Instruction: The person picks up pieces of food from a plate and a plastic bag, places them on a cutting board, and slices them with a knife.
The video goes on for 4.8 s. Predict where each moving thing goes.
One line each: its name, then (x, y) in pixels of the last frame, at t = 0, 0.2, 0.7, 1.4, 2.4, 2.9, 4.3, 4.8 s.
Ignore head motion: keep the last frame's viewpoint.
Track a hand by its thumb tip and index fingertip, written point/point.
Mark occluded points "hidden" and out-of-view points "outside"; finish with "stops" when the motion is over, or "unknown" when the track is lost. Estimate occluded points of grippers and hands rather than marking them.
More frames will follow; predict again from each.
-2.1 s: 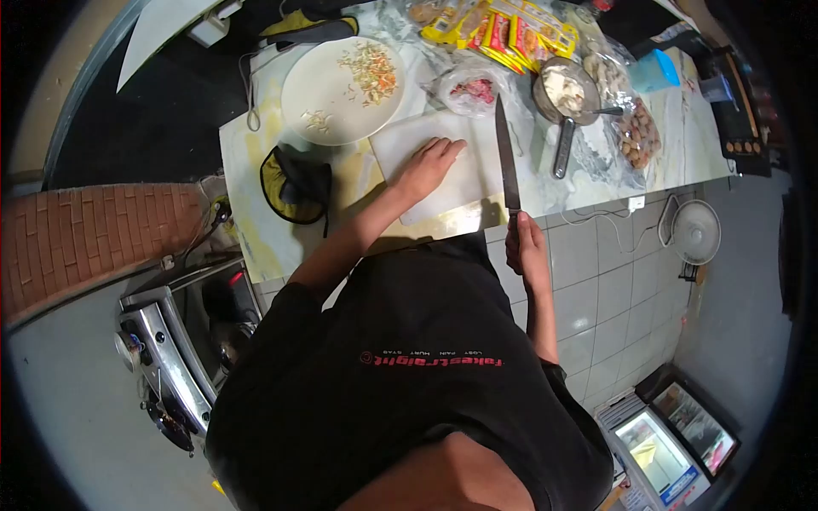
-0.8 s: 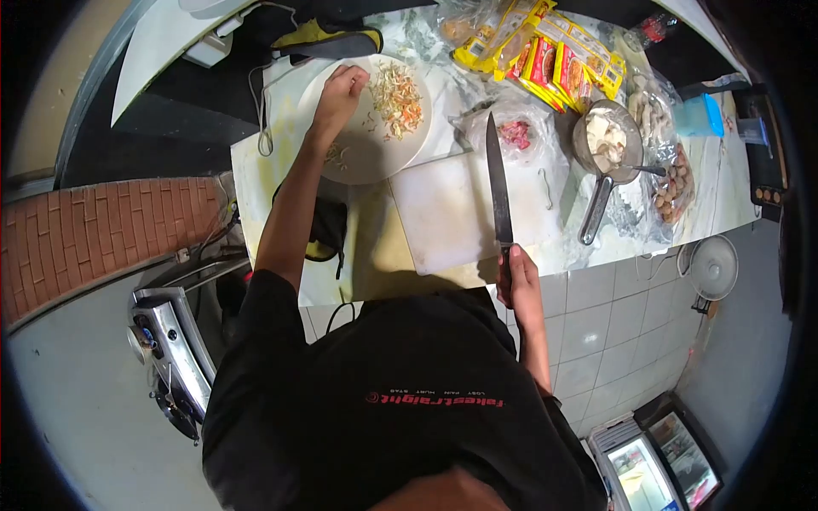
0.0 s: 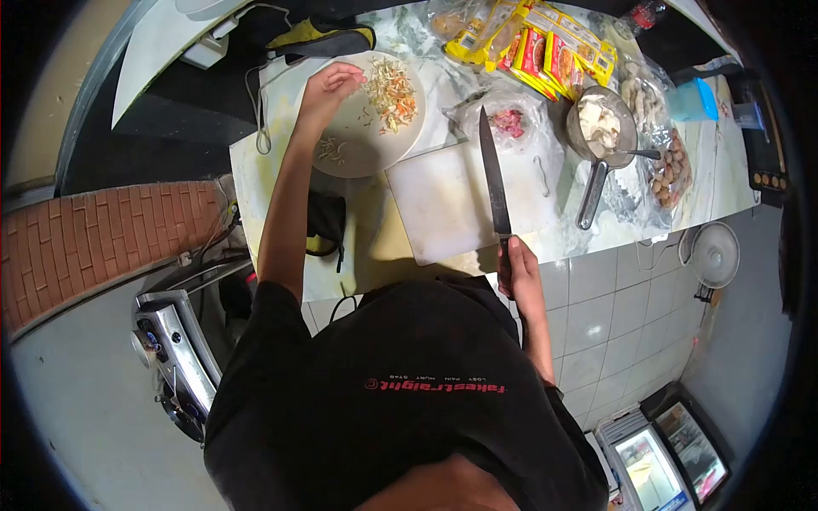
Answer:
long kitchen knife with dark handle: (498, 199) (499, 207) (506, 241) (496, 244) (494, 241) (507, 245) (517, 243) (486, 226)
left hand: (359, 76)/(362, 72) (383, 106)/(385, 98) (454, 186)/(460, 180) (436, 184)/(447, 181) (443, 187)/(442, 181) (446, 188)/(446, 178) (442, 197)/(443, 184) (395, 174)/(393, 172)
right hand: (515, 234)/(501, 254) (516, 238)/(503, 259) (520, 272)/(514, 293) (519, 277)/(525, 288) (515, 270)/(528, 281) (530, 275)/(536, 290) (534, 278)/(527, 295) (508, 262)/(505, 282)

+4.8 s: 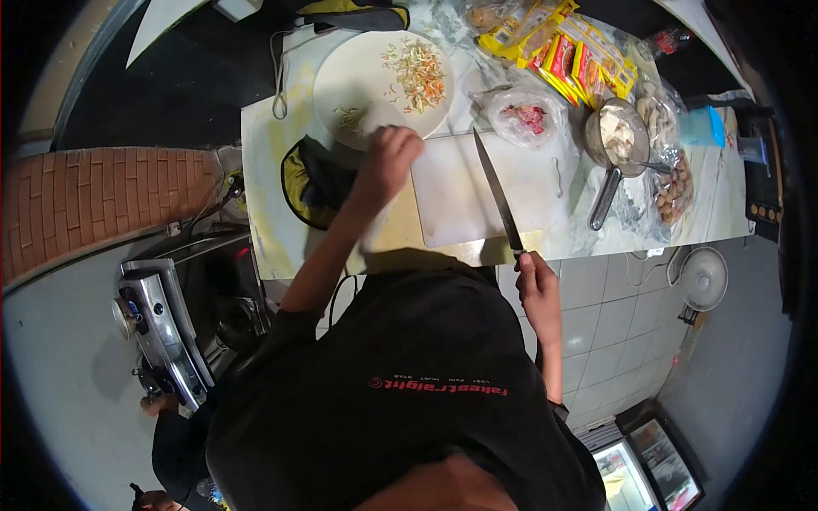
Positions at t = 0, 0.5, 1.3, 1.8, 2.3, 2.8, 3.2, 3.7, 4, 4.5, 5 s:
long kitchen knife with dark handle: (505, 215) (496, 214) (500, 215) (501, 214) (506, 223) (509, 238) (503, 242) (501, 243) (501, 243) (500, 243) (522, 242)
left hand: (420, 152)/(418, 149) (368, 90)/(364, 85) (396, 52)/(392, 48) (401, 43)/(400, 34) (436, 77)/(437, 66) (471, 180)/(475, 162) (471, 182)/(478, 163) (470, 183)/(480, 164) (471, 184)/(479, 163) (469, 185)/(479, 165) (485, 182)/(486, 171)
right hand: (524, 251)/(518, 272) (515, 252)/(508, 272) (517, 251)/(509, 271) (518, 250)/(510, 269) (520, 258)/(512, 273) (521, 272)/(518, 277) (516, 274)/(515, 288) (514, 275)/(512, 286) (514, 275)/(512, 285) (510, 276)/(515, 283) (531, 273)/(524, 288)

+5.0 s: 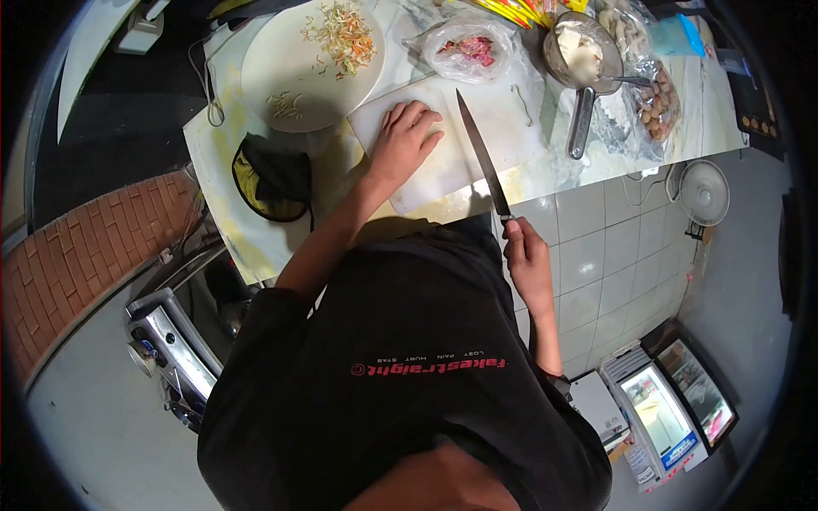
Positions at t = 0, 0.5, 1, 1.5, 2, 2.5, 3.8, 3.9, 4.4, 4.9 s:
long kitchen knife with dark handle: (495, 187) (505, 186) (490, 184) (495, 177) (498, 180) (481, 170) (476, 163) stops
left hand: (439, 130)/(437, 118) (457, 57)/(457, 52) (395, 54)/(391, 48) (454, 39)/(457, 34) (450, 39)/(456, 30) (339, 65)/(336, 59) (285, 78)/(284, 69) (302, 56)/(301, 49) (321, 39)/(321, 31) (302, 33)/(311, 23)
right hand: (511, 219)/(508, 237) (520, 222)/(512, 242) (509, 221)/(501, 242) (511, 218)/(503, 238) (514, 221)/(505, 241) (502, 212)/(494, 234) (497, 204)/(490, 228) (496, 203)/(490, 227) (500, 199)/(493, 225) (499, 195)/(493, 220)

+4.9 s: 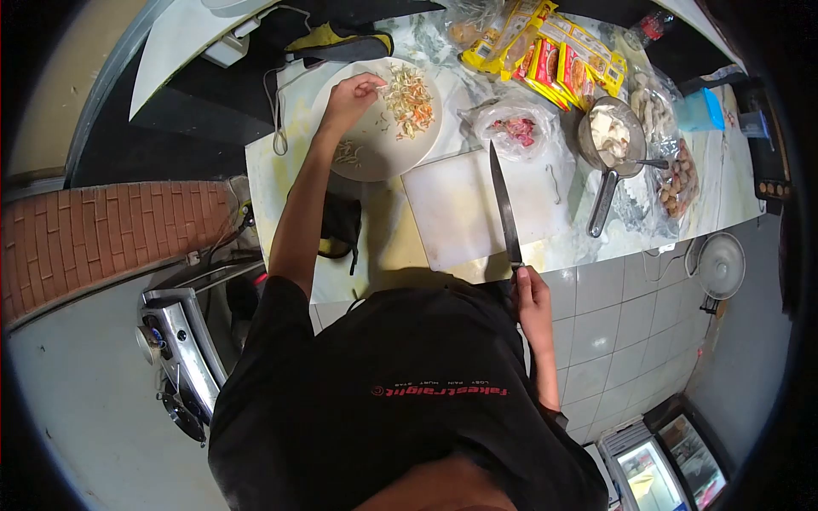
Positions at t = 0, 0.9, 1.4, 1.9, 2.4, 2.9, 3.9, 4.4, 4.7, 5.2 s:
long kitchen knife with dark handle: (510, 230) (513, 233) (513, 233) (513, 229) (522, 233) (514, 252) (502, 257) (526, 253) (536, 251) (535, 256)
pale bean sprout: hidden hidden (373, 88) (413, 128) (458, 180) (473, 195) hidden hidden hidden (467, 198)
left hand: (373, 89)/(382, 82) (382, 82)/(392, 73) (377, 88)/(385, 72) (386, 89)/(387, 80) (457, 180)/(454, 173) (468, 198)/(467, 195) (466, 200)/(465, 195) (483, 190)/(484, 181) (486, 183)/(488, 179) (500, 132)/(509, 123)
right hand: (523, 264)/(514, 286) (524, 271)/(515, 289) (526, 271)/(517, 289) (525, 268)/(516, 287) (531, 271)/(520, 289) (525, 283)/(519, 296) (516, 287)/(524, 292) (537, 284)/(531, 302) (545, 285)/(536, 302) (541, 292)/(531, 301)

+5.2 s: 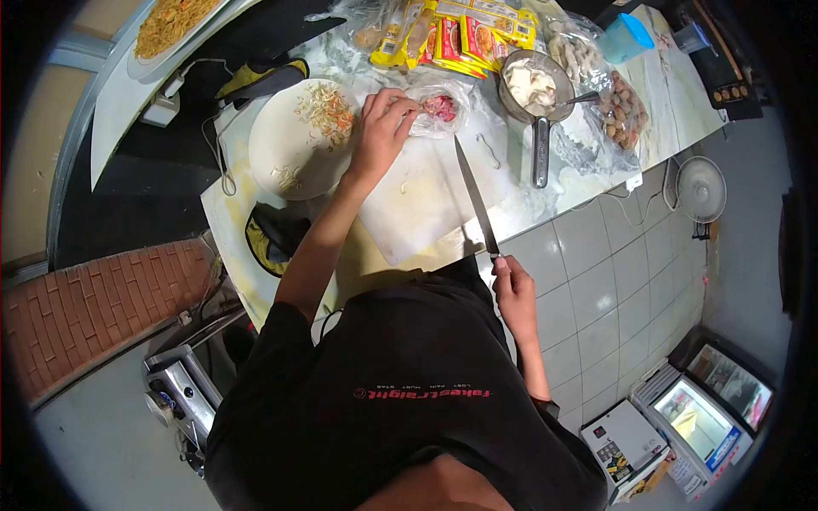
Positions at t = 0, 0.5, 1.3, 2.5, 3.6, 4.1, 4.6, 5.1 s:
long kitchen knife with dark handle: (484, 224) (464, 225) (383, 223) (406, 259) (439, 217) (479, 187) (460, 188) (437, 191)
left hand: (412, 114)/(417, 104) (375, 142)/(371, 138) (354, 266)/(352, 267) (417, 263)/(385, 258) (396, 247)/(374, 238) (377, 215)/(356, 206) (286, 195)/(275, 184) (358, 225)/(335, 203)
right hand: (499, 256)/(494, 270) (484, 256)/(482, 270) (423, 234)/(432, 240) (444, 247)/(459, 260) (477, 217)/(482, 240) (513, 198)/(513, 223) (492, 202)/(489, 226) (461, 220)/(451, 242)

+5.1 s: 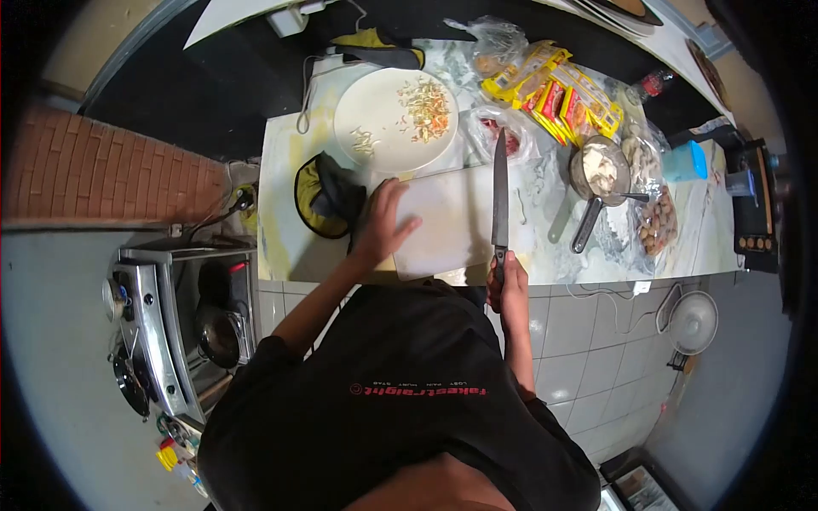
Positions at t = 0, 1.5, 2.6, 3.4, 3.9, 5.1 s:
long kitchen knife with dark handle: (501, 216) (515, 208) (514, 222) (498, 247) (492, 249) (499, 240)
left hand: (416, 215)/(406, 186) (407, 89)/(406, 86) (432, 139)/(433, 137) (457, 202)/(462, 188) stops
right hand: (511, 248)/(493, 264) (527, 236)/(508, 252) (527, 246)/(509, 261) (509, 270)/(508, 280) (504, 273)/(505, 278) (512, 266)/(517, 276)

